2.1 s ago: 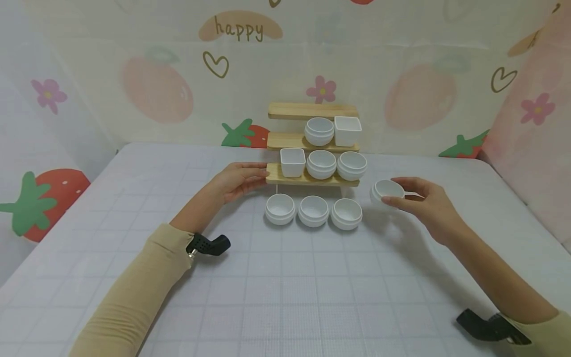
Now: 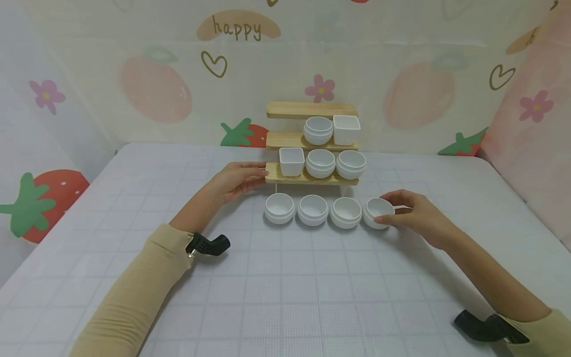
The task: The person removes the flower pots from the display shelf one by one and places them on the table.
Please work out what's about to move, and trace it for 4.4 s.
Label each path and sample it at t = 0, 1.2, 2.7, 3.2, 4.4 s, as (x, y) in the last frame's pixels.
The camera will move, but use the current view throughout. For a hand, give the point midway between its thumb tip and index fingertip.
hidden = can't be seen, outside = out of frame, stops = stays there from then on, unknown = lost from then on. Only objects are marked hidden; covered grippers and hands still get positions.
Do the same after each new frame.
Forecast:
right hand: (367, 205) (373, 199) (367, 171) (357, 160) (327, 142)

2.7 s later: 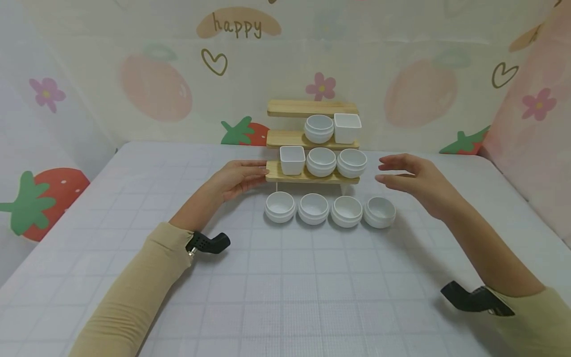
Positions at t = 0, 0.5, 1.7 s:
right hand: (368, 169) (358, 159) (327, 141)

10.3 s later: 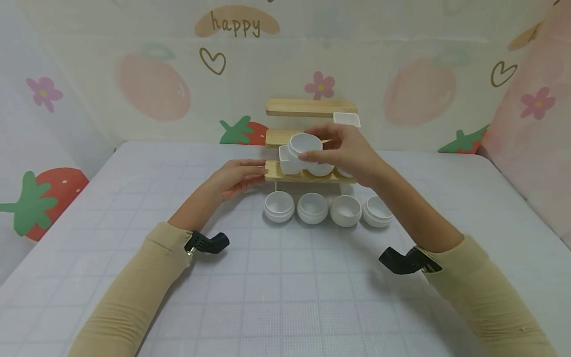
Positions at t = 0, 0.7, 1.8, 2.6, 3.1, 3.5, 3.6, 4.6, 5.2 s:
round white flower pot: (305, 150) (296, 171) (273, 203) (264, 221) (262, 232) stops
right hand: (299, 149) (290, 167) (269, 197) (261, 215) (258, 226) stops

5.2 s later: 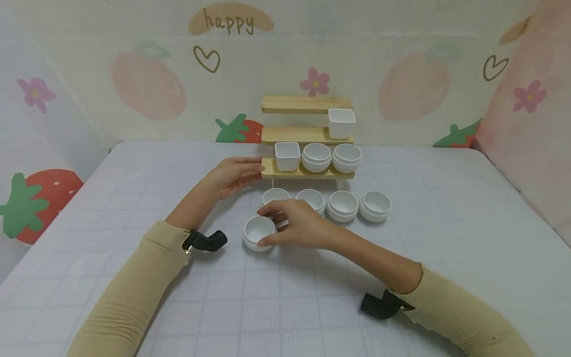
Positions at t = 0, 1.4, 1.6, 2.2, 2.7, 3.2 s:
right hand: (258, 227) (272, 206) (276, 202) (288, 185) (305, 165) (324, 149)

